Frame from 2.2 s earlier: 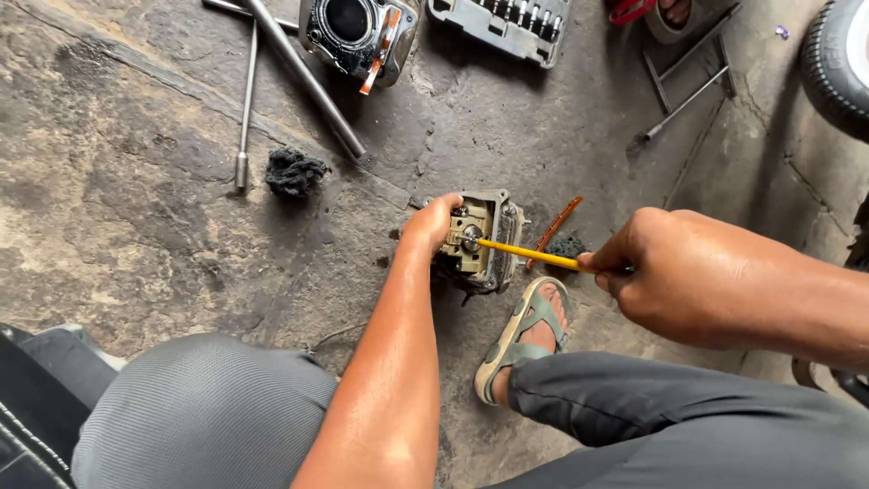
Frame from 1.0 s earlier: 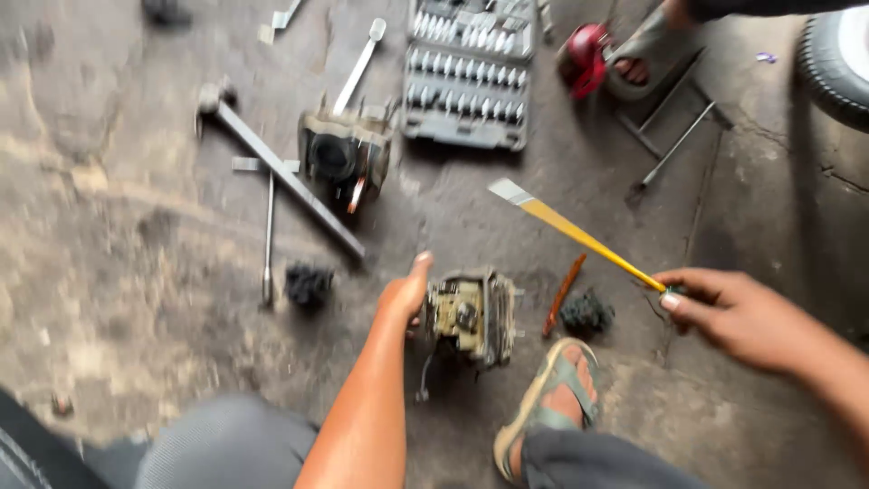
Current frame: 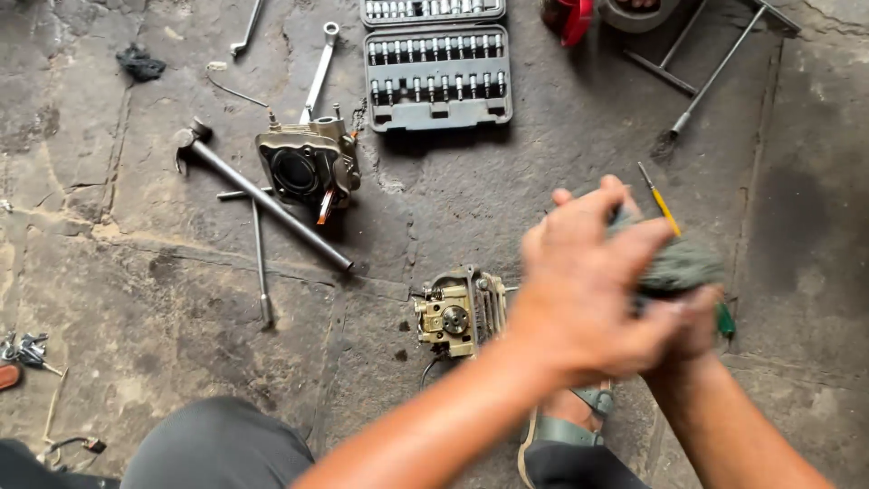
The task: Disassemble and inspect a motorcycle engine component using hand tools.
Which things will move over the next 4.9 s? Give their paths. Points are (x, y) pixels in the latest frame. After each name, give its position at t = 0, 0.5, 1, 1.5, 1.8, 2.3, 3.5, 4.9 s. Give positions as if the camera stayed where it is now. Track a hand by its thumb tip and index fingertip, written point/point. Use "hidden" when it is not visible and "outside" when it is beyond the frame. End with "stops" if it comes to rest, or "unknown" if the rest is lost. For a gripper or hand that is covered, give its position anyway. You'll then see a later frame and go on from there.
metal engine cylinder head: (459, 314) (459, 314) (459, 314) (459, 314) (459, 314) (459, 314) (532, 282) (565, 286)
larger dark rag: (668, 264) (437, 275) (481, 299) (490, 301) (483, 308) (389, 315) (349, 313) (349, 313)
small dark rag: (597, 288) (603, 295) (594, 296) (587, 296) (580, 299) (612, 303) hidden hidden
steel claw hammer: (265, 201) (265, 201) (265, 201) (265, 201) (265, 201) (265, 201) (265, 201) (329, 4)
left hand: (672, 297)/(662, 225) (434, 231)/(426, 228) (450, 331)/(455, 280) (455, 335)/(446, 288) (455, 334)/(449, 283) (372, 309)/(350, 306) (505, 235)/(489, 245) (407, 87)/(403, 107)
right hand: (621, 260)/(576, 194) (602, 303)/(599, 299) (566, 306)/(587, 263) (574, 316)/(591, 275) (573, 314)/(586, 278) (623, 311)/(625, 288) (602, 267)/(557, 240) (646, 256)/(590, 253)

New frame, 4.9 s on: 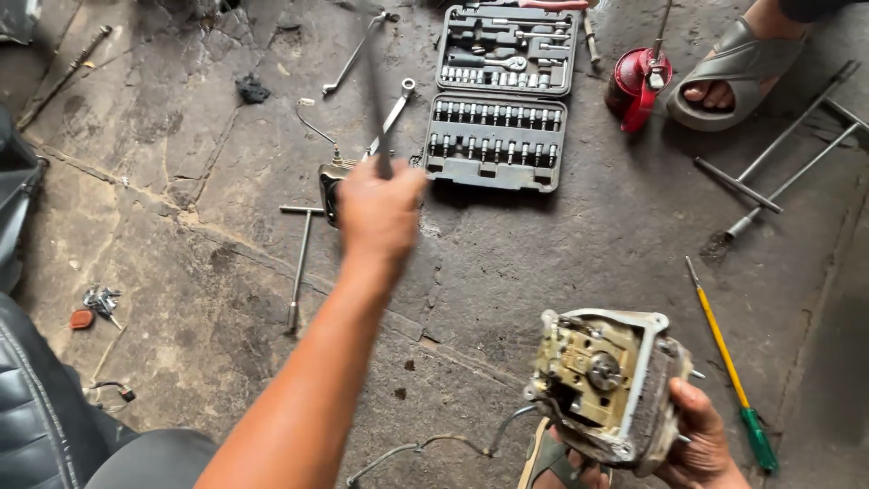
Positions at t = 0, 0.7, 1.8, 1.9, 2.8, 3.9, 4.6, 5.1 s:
metal engine cylinder head: (607, 384) (602, 417) (577, 311) (602, 301) (589, 219) (555, 215) stops
left hand: (418, 173)/(412, 190) (335, 47)/(353, 70) (273, 176)/(290, 188) (352, 158)/(364, 170) (569, 133)/(637, 164) (560, 105)/(624, 136) stops
right hand: (682, 385)/(623, 360) (686, 433)/(644, 389) (664, 312)/(616, 288) (683, 300)/(631, 276) (704, 164)/(637, 158) (754, 165)/(642, 123) (760, 171)/(656, 126) (764, 172)/(663, 126)

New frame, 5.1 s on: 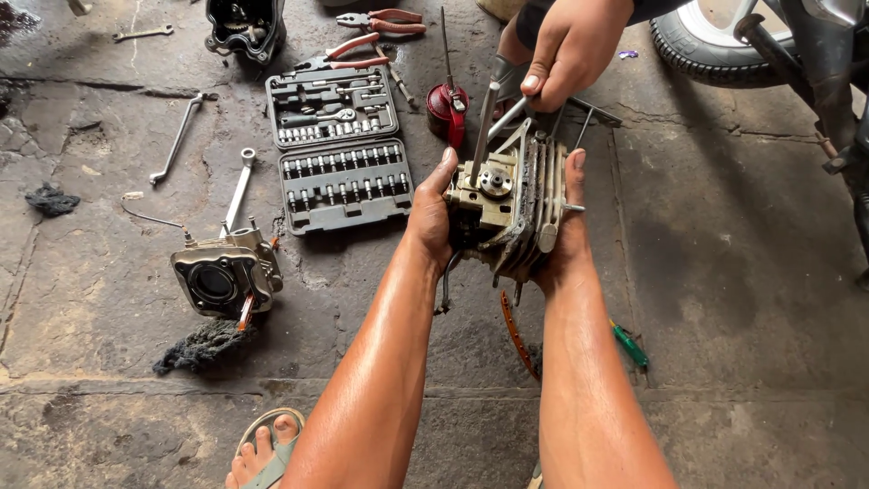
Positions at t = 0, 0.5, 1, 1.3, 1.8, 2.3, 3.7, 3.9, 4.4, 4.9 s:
left hand: (448, 149)/(491, 168) (450, 144)/(499, 165) (497, 163)/(513, 189) (471, 157)/(515, 182) (466, 141)/(504, 171) (461, 149)/(498, 177) (452, 158)/(496, 190) (445, 145)/(501, 179) (464, 152)/(502, 177) (462, 148)/(501, 177)
right hand: (585, 156)/(512, 155) (589, 154)/(513, 150) (596, 160)/(516, 159) (596, 156)/(524, 159) (588, 147)/(514, 152) (578, 152)/(517, 155) (564, 162)/(507, 167) (574, 164)/(508, 166) (582, 160)/(523, 160) (584, 159)/(522, 154)

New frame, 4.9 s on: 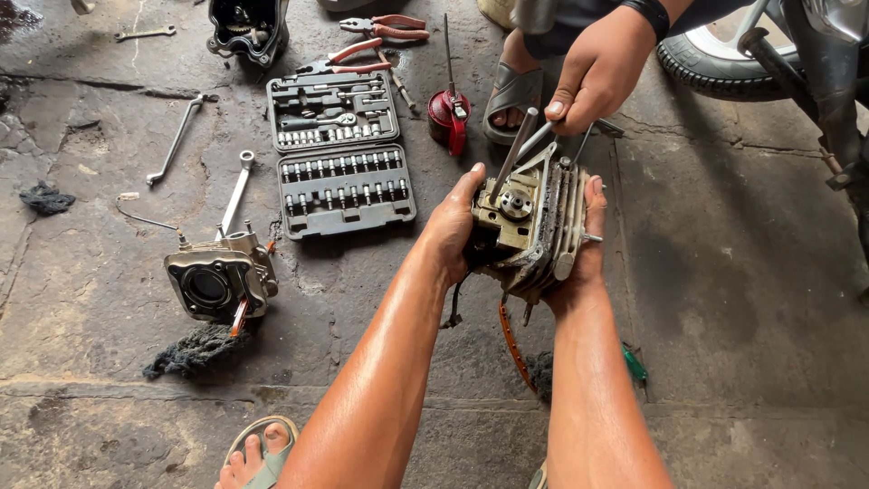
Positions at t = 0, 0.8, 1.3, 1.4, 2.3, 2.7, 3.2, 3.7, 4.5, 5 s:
right hand: (605, 184)/(539, 174) (600, 185)/(538, 175) (593, 182)/(532, 175) (592, 178)/(529, 174) (593, 182)/(534, 175) (591, 183)/(533, 177) (587, 189)/(527, 185) stops

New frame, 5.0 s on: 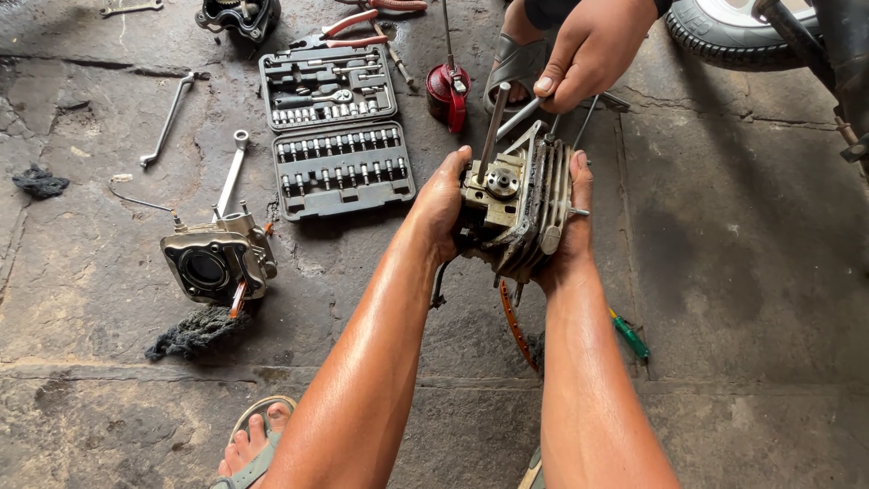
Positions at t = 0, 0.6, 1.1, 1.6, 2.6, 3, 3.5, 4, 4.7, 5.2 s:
metal engine cylinder head: (515, 200) (514, 214) (535, 278) (527, 285) (448, 289) (451, 291) (458, 290) (450, 302) stops
left hand: (463, 147)/(506, 176) (467, 164)/(508, 189) (494, 237)/(522, 256) (486, 249)/(506, 264) (415, 253)/(429, 259) (419, 255)/(427, 262) (423, 255)/(425, 261) (422, 254)/(426, 261) stops
right hand: (586, 156)/(521, 154) (583, 166)/(516, 169) (599, 243)/(538, 238) (590, 254)/(536, 245) (503, 235)/(509, 228) (500, 243)/(504, 239) (464, 221)/(462, 212) (424, 281)/(425, 268) (425, 287)/(423, 267) (432, 280)/(427, 270)

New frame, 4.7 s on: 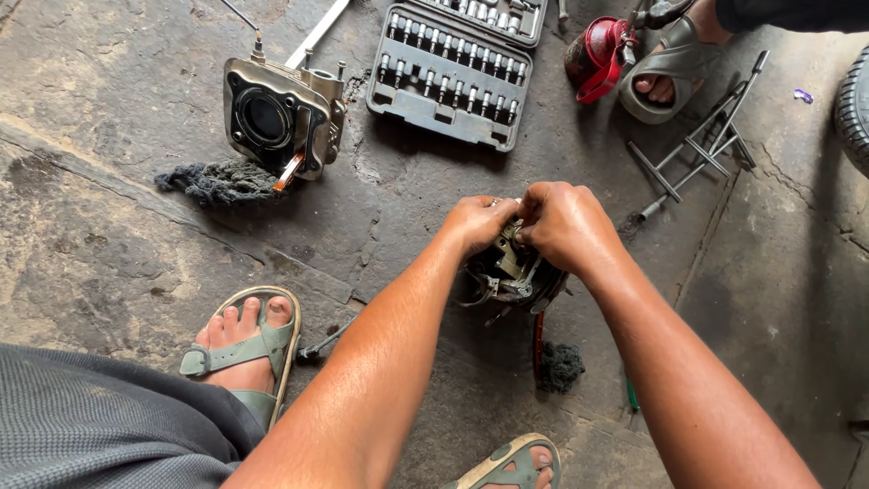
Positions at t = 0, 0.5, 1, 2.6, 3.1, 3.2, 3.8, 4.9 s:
metal engine cylinder head: (513, 265) (516, 265) (523, 254) (536, 261) (539, 263) (539, 263) (538, 265) (531, 264)
yellow screwdriver with green handle: (631, 394) (631, 394) (631, 394) (757, 244) (694, 238) (690, 237) (686, 245) (699, 246)
left hand: (519, 206)/(511, 216) (520, 206)/(511, 216) (519, 203)/(502, 211) (535, 214)/(524, 229) (538, 217)/(514, 220) (539, 217)/(514, 220) (537, 219)/(522, 230) (532, 217)/(522, 234)
right hand: (520, 237)/(525, 217) (526, 233)/(522, 221) (570, 192)/(561, 177) outside outside/(836, 280) outside/(830, 281) outside/(815, 288) outside/(797, 264)

